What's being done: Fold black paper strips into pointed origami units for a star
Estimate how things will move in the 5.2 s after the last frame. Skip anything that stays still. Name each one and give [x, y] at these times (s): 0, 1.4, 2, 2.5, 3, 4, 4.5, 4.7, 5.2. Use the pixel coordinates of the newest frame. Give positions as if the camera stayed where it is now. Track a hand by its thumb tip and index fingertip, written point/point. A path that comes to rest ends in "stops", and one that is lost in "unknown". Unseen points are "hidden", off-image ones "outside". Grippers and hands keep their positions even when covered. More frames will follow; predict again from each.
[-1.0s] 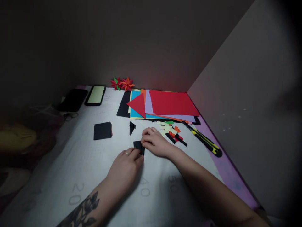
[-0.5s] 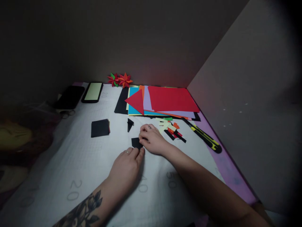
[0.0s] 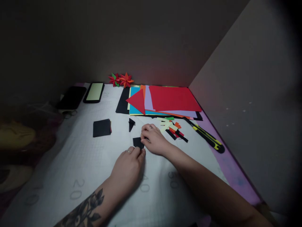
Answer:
left hand: [137, 160]/[144, 152] [133, 162]/[142, 154] [135, 162]/[145, 157] [136, 161]/[145, 152] [137, 161]/[145, 154] [135, 161]/[145, 151] [136, 161]/[144, 154] [139, 162]/[144, 155] [144, 168]/[147, 162]
right hand: [143, 139]/[142, 141] [146, 140]/[145, 144] [144, 138]/[144, 141] [144, 139]/[144, 141] [144, 139]/[144, 141] [145, 137]/[144, 140] [147, 135]/[147, 134] [150, 131]/[148, 130] [155, 149]/[144, 141]

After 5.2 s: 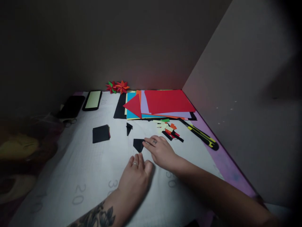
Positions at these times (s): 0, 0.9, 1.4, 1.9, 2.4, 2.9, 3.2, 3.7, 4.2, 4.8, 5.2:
left hand: [142, 169]/[146, 163] [132, 153]/[139, 151] [132, 159]/[139, 156] [132, 160]/[139, 158] [132, 158]/[142, 150] [133, 159]/[142, 151] [133, 160]/[141, 151] [133, 167]/[137, 163] [133, 163]/[137, 161] [128, 157]/[138, 148] [129, 162]/[139, 156]
right hand: [152, 150]/[142, 143] [146, 147]/[139, 139] [145, 147]/[144, 150] [145, 142]/[145, 145] [145, 143]/[145, 146] [144, 143]/[144, 145] [144, 143]/[145, 145] [146, 143]/[145, 143] [149, 151]/[141, 153] [149, 155]/[140, 154] [148, 152]/[140, 149]

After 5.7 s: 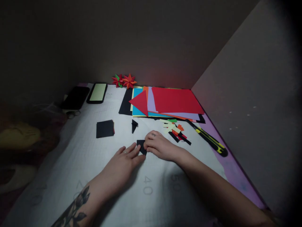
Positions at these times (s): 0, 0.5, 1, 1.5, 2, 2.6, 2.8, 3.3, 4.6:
left hand: [129, 164]/[144, 157] [134, 166]/[147, 156] [133, 165]/[146, 155] [134, 165]/[145, 156] [133, 165]/[146, 154] [136, 163]/[146, 154] stops
right hand: [147, 148]/[146, 151] [147, 146]/[146, 149] [147, 147]/[146, 148] [147, 146]/[146, 149] [146, 147]/[145, 149] [146, 146]/[145, 149] [146, 146]/[145, 149] [146, 147]/[145, 150] [150, 140]/[149, 137]

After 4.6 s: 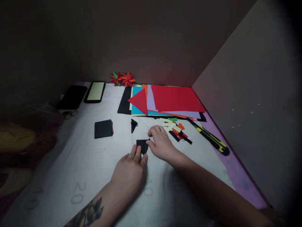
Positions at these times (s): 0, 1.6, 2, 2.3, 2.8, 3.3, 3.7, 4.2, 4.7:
right hand: [149, 140]/[148, 137] [158, 149]/[146, 146] [158, 149]/[145, 145] [157, 149]/[145, 146] [155, 153]/[144, 146] [154, 153]/[143, 149] [154, 157]/[144, 157] [158, 156]/[143, 156] [158, 157]/[144, 157]

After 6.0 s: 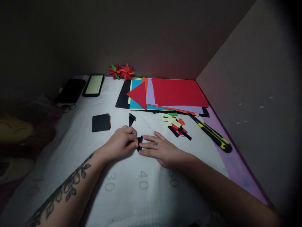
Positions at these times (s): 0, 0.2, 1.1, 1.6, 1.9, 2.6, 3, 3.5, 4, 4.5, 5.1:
black folded origami paper: [140, 143] [140, 144] [140, 143] [140, 143] [140, 143] [140, 143] [139, 144] [137, 143] [135, 142] [135, 145] [135, 135]
left hand: [137, 142]/[138, 146] [137, 143]/[138, 146] [139, 144]/[138, 146] [138, 144]/[137, 146] [137, 143]/[137, 145] [134, 140]/[135, 139] [132, 137]/[136, 136] [132, 137]/[139, 134] [129, 136]/[132, 132] [125, 133]/[128, 130] [133, 140]/[130, 140]
right hand: [156, 152]/[140, 154] [156, 154]/[141, 156] [154, 153]/[139, 155] [155, 153]/[140, 156] [154, 153]/[140, 157] [153, 155]/[139, 158] [151, 160]/[140, 163] [142, 162]/[135, 160] [136, 160]/[129, 149] [143, 148]/[138, 136] [147, 134]/[145, 130]

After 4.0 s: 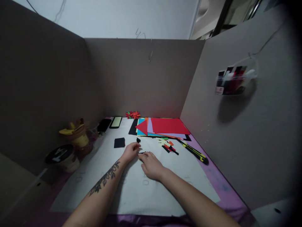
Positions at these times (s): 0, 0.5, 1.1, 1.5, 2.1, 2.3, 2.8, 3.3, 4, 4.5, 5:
black folded origami paper: [142, 153] [142, 155] [142, 147] [141, 150] [140, 151] [136, 148] [139, 152] [134, 148] [141, 151] [141, 149] [143, 152]
left hand: [138, 149]/[141, 148] [136, 147]/[138, 146] [141, 150]/[139, 150] [142, 152]/[140, 142] [143, 153]/[140, 146] [140, 148]/[137, 143] [143, 152]/[141, 146] [136, 144]/[133, 141] [144, 152]/[140, 147] [142, 150]/[138, 144] [139, 147]/[135, 145]
right hand: [143, 165]/[138, 158] [147, 156]/[144, 148] [149, 147]/[148, 146] [146, 153]/[146, 155] [146, 155]/[147, 157] [150, 151]/[151, 154] [146, 154]/[146, 157] [148, 151]/[149, 155] [145, 155]/[148, 158] [145, 151]/[146, 153] [147, 153]/[146, 158]

